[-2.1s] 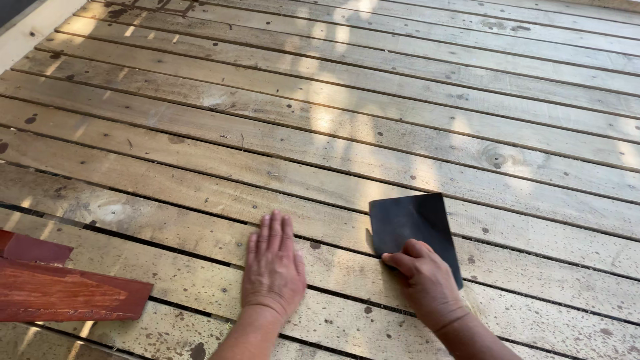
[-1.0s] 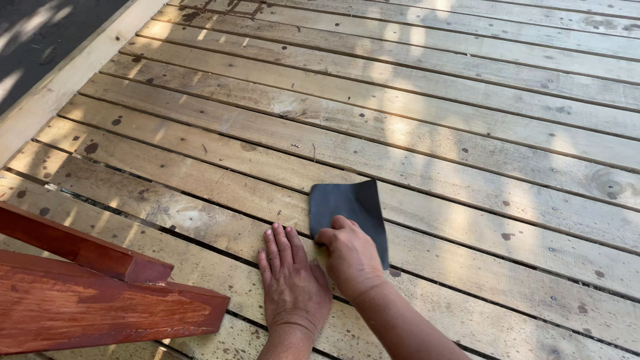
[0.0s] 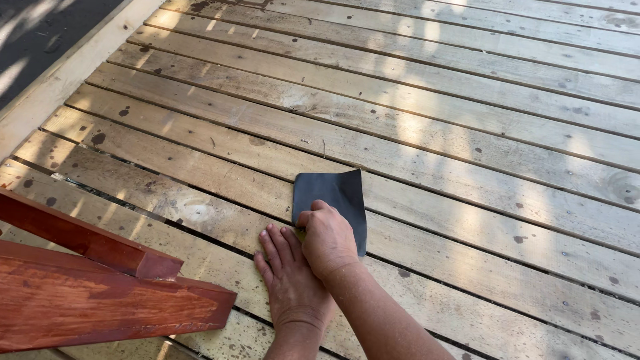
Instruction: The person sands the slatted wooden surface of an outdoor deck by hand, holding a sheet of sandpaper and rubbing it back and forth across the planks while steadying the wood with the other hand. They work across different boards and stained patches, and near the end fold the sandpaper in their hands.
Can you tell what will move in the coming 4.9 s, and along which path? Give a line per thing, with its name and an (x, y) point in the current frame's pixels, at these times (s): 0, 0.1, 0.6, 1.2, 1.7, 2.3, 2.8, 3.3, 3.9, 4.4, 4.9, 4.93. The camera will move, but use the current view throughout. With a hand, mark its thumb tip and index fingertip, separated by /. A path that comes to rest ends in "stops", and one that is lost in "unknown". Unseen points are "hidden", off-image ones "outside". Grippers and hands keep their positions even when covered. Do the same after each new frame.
dark gray sandpaper sheet: (330, 207) (357, 217) (375, 223) (431, 244) (515, 271) (429, 241) (451, 243) (386, 268) (332, 249) (486, 306) (382, 270) (382, 270)
left hand: (324, 266)/(282, 229) (317, 257)/(278, 222) (312, 258)/(279, 223) (310, 257)/(277, 223) (307, 256)/(275, 221) (306, 255)/(273, 222) (321, 260)/(290, 224) (297, 289)/(263, 253) (305, 299)/(268, 259) (296, 294)/(264, 256) (322, 293)/(317, 250) (334, 299)/(333, 261)
right hand: (311, 234)/(302, 228) (339, 241)/(326, 236) (347, 252)/(343, 246) (406, 270)/(394, 261) (495, 308)/(479, 288) (408, 270)/(395, 260) (430, 276)/(417, 268) (367, 304)/(353, 293) (313, 278)/(302, 271) (473, 345)/(455, 327) (434, 346)/(442, 311) (464, 358)/(478, 323)

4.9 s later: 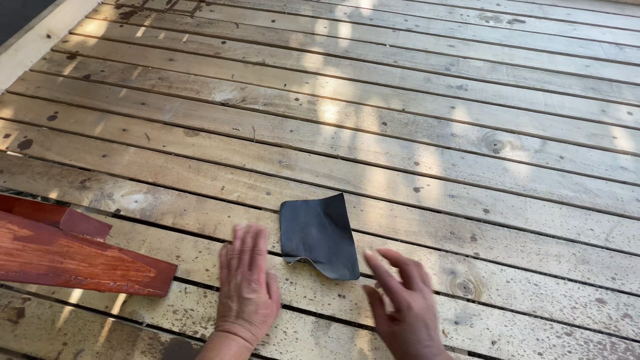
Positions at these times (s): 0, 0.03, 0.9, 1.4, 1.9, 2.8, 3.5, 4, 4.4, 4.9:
dark gray sandpaper sheet: (318, 235) (318, 235) (351, 245) (397, 259) (418, 261) (564, 292) (532, 287) (582, 297) (470, 271) (389, 246)
left hand: (266, 262)/(258, 224) (277, 266)/(274, 232) (340, 282)/(349, 279) (379, 295)/(396, 295) (401, 293)/(415, 298) (556, 328)/(568, 336) (521, 320)/(536, 324) (572, 329)/(585, 335) (469, 306)/(478, 309) (388, 284)/(394, 279)
right hand: (365, 291)/(368, 260) (391, 298)/(398, 266) (486, 324)/(505, 304) (485, 328)/(510, 307) (495, 332)/(523, 305) outside outside outside/(638, 358) outside outside

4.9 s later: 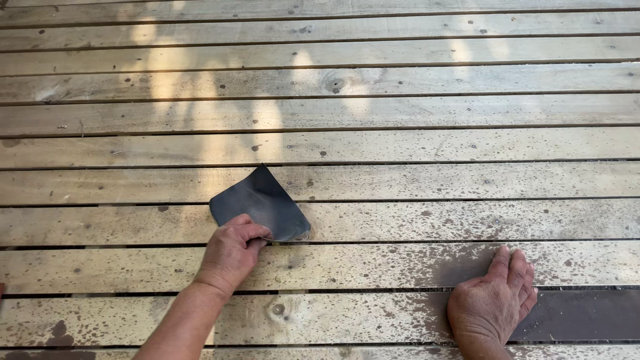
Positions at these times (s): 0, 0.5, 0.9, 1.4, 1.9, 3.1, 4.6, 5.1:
dark gray sandpaper sheet: (260, 207) (269, 207) (344, 211) (235, 214) (129, 212) (323, 221) (92, 256) (240, 252)
left hand: (267, 243)/(273, 237) (276, 242)/(281, 239) (338, 241)/(350, 241) (236, 246)/(242, 248) (129, 247)/(135, 242) (313, 255)/(326, 254) (85, 293)/(97, 284) (234, 287)/(237, 292)
right hand: (484, 271)/(507, 249) (417, 274)/(450, 252) (380, 278)/(412, 256) (388, 277)/(418, 254) (394, 275)/(425, 252) (397, 270)/(427, 247) stops

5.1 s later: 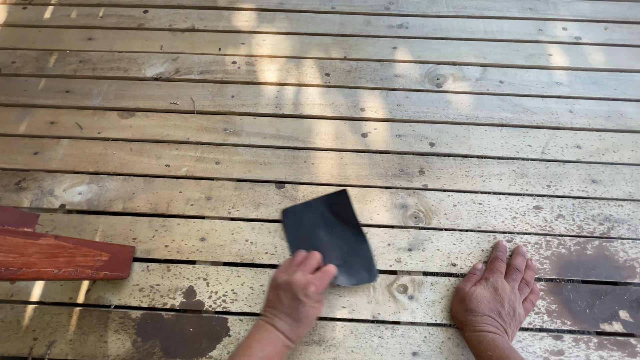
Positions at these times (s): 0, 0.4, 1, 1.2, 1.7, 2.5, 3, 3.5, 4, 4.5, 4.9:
dark gray sandpaper sheet: (328, 238) (371, 240) (312, 238) (310, 237) (362, 239) (456, 241) (492, 244) (449, 244) (372, 239) (452, 244) (416, 238)
left hand: (323, 271)/(326, 276) (372, 272)/(375, 278) (307, 272)/(319, 267) (297, 275)/(311, 271) (361, 273)/(367, 277) (451, 283)/(454, 289) (492, 285)/(498, 289) (449, 276)/(461, 278) (368, 282)/(381, 274) (445, 280)/(455, 277) (411, 272)/(423, 271)
right hand: (478, 262)/(506, 243) (475, 262)/(504, 242) (475, 263)/(503, 242) (478, 263)/(506, 242) (479, 265)/(493, 244) (531, 299)/(554, 268) (594, 313)/(615, 295) (581, 316)/(607, 297) (577, 314)/(603, 296) (582, 314)/(607, 293) (595, 310)/(616, 291)

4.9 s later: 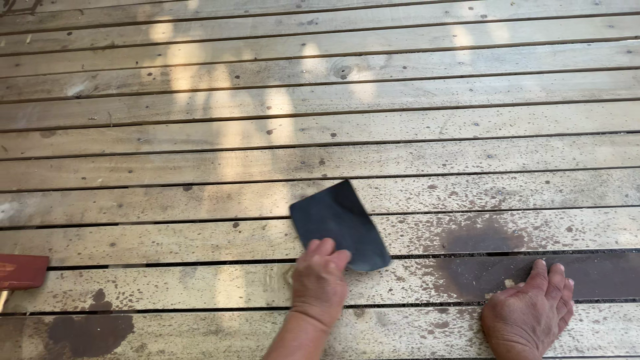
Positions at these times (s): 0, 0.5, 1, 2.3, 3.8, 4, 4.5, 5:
dark gray sandpaper sheet: (339, 227) (147, 234) (286, 269) (245, 279) (192, 267) (310, 265) (287, 266) (266, 269)
left hand: (335, 261)/(347, 259) (141, 270)/(157, 257) (265, 309)/(274, 312) (229, 317)/(238, 317) (191, 306)/(206, 301) (305, 302)/(314, 304) (281, 305)/(294, 303) (256, 311)/(273, 302)
right hand: (521, 284)/(544, 262) (357, 281)/(385, 256) (372, 280)/(402, 255) (380, 282)/(406, 257) (489, 302)/(490, 276) (488, 312)/(493, 281) (466, 316)/(477, 282) (460, 314)/(472, 282)

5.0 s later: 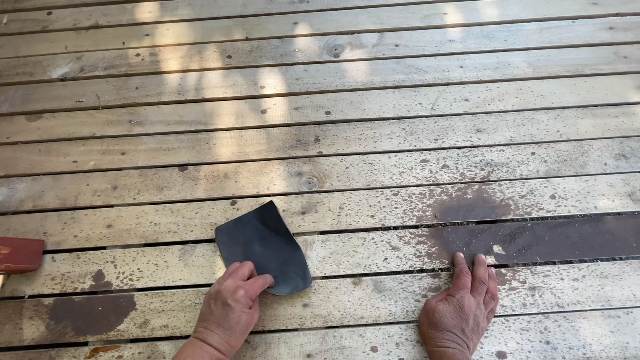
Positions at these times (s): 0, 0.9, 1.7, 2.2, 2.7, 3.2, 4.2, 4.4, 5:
dark gray sandpaper sheet: (263, 249) (390, 238) (275, 245) (336, 238) (376, 235) (209, 243) (282, 250) (162, 259) (204, 263)
left hand: (254, 289)/(270, 281) (384, 276)/(390, 283) (278, 281)/(289, 278) (336, 273)/(344, 273) (378, 269)/(384, 274) (208, 279)/(219, 274) (275, 292)/(286, 292) (176, 298)/(184, 287) (207, 303)/(220, 292)
right hand: (450, 286)/(461, 256) (446, 287)/(457, 257) (446, 282)/(456, 254) (450, 280)/(460, 251) (452, 278)/(465, 247) (461, 274)/(470, 245) (385, 260)/(441, 241) (395, 258)/(444, 238) (397, 262)/(417, 254)

